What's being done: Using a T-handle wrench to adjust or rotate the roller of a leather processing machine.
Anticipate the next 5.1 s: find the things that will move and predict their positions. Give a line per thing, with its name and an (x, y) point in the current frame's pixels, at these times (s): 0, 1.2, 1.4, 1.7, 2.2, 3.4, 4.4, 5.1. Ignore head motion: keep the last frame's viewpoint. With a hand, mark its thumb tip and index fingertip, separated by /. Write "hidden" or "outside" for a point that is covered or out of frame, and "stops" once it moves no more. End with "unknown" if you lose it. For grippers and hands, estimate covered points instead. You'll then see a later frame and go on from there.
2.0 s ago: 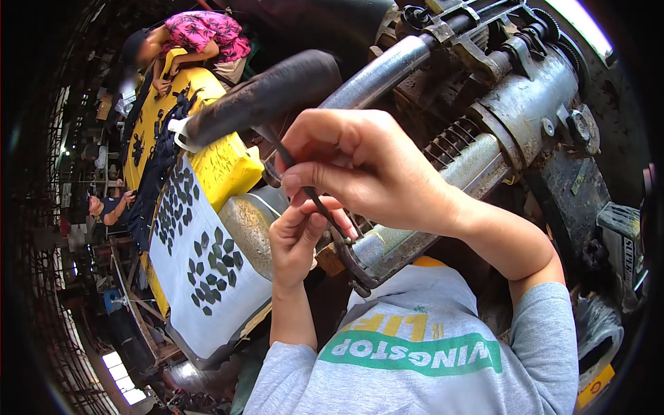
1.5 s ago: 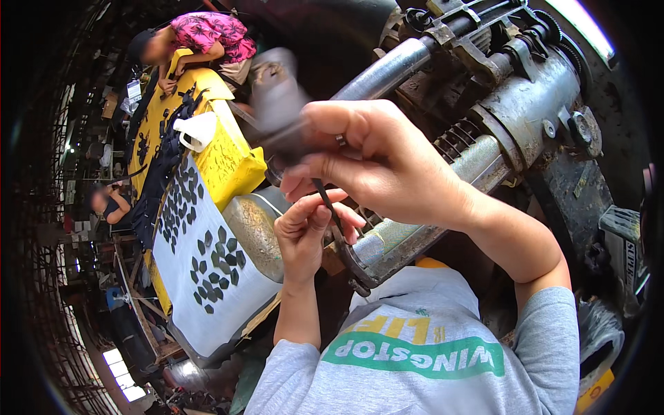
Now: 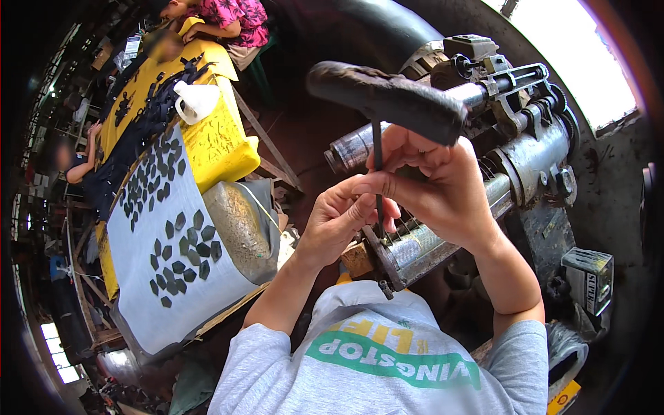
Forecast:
T-handle wrench with dark grip: (376, 124) (355, 103) (355, 121) (348, 128) (354, 139) (343, 126) (335, 117) (353, 138)
left hand: (365, 201)/(390, 188) (384, 212)/(376, 195) (384, 218)/(378, 191) (380, 224)/(368, 171) (383, 223)/(371, 184) (380, 218)/(371, 181) (372, 212)/(384, 193) (375, 215)/(382, 195)
right hand: (369, 180)/(374, 163) (375, 157)/(351, 140) (376, 171)/(354, 151) (368, 167)/(339, 132) (361, 185)/(339, 164) (354, 172)/(346, 152) (357, 171)/(348, 141) (367, 170)/(359, 151)

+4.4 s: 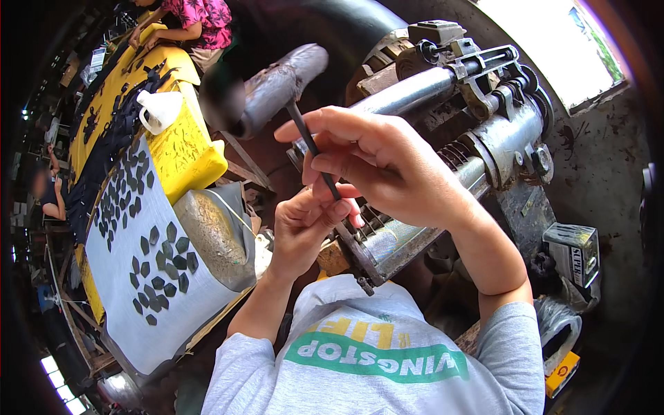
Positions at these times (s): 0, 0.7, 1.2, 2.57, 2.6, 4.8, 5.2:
T-handle wrench with dark grip: (295, 114) (317, 134) (321, 121) (332, 62) (334, 64) (588, 228) (582, 223)
left hand: (342, 209)/(353, 188) (346, 212)/(351, 190) (357, 223)/(362, 192) (361, 211)/(364, 176) (361, 212)/(364, 176) (347, 279)/(343, 244) (333, 272)/(330, 243)
right hand: (321, 168)/(309, 138) (331, 166)/(321, 148) (327, 176)/(325, 157) (324, 144)/(352, 112) (325, 144)/(353, 114) (598, 252)/(598, 243) (576, 226)/(579, 219)

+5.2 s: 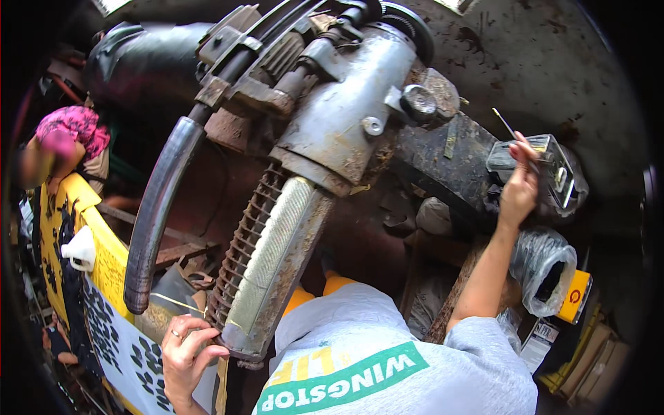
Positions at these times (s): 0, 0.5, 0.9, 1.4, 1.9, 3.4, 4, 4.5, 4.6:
T-handle wrench with dark grip: (526, 154) (475, 157) (473, 135) (464, 153) stops
left hand: (230, 353)/(211, 335) (225, 353)/(209, 335) (231, 352)/(215, 335) (231, 349)/(218, 339) (227, 345)/(220, 331) (229, 352)/(225, 341) (225, 342)/(222, 336) (224, 335)/(217, 331) (224, 335)/(217, 332)
right hand: (520, 154)/(521, 144) (478, 158)/(472, 152) (478, 150)/(468, 140) (468, 170)/(458, 158) (434, 222)/(422, 211) (409, 235)/(398, 233) (401, 243)/(390, 241) stops

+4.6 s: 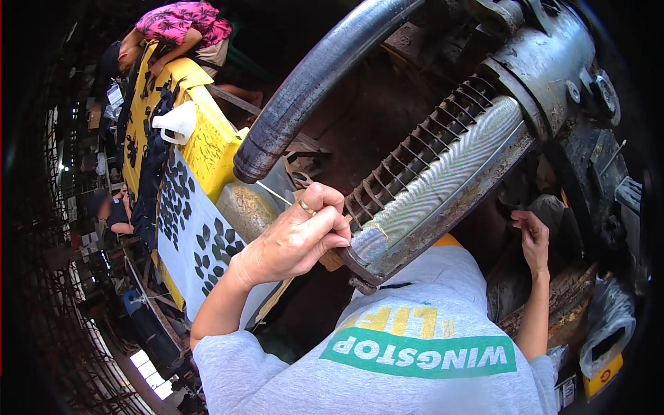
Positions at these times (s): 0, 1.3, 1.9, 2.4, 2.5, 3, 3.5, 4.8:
left hand: (340, 242)/(337, 235) (414, 295)/(343, 219) (427, 260)/(334, 245) (428, 278)/(345, 260) (413, 283)/(318, 266) (415, 264)/(343, 241) (425, 267)/(358, 247) (343, 261)/(334, 247)
right hand: (525, 223)/(517, 215) (484, 190)/(481, 187) (489, 179)/(486, 179) (493, 172)/(491, 170) (494, 170)/(491, 168) (493, 174)/(490, 172) (492, 171)/(489, 169) (497, 170)/(494, 168)

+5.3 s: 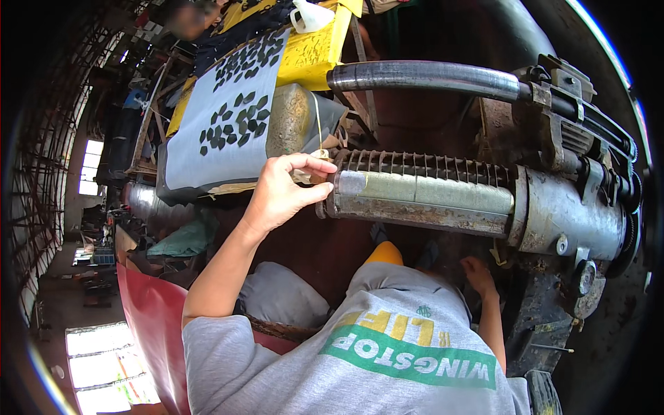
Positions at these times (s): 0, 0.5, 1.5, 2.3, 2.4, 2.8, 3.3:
left hand: (328, 189)/(332, 171) (333, 187)/(338, 170) (339, 174)/(339, 168) (340, 183)/(332, 158) (341, 185)/(332, 159) (336, 190)/(331, 165) (383, 230)/(344, 169)

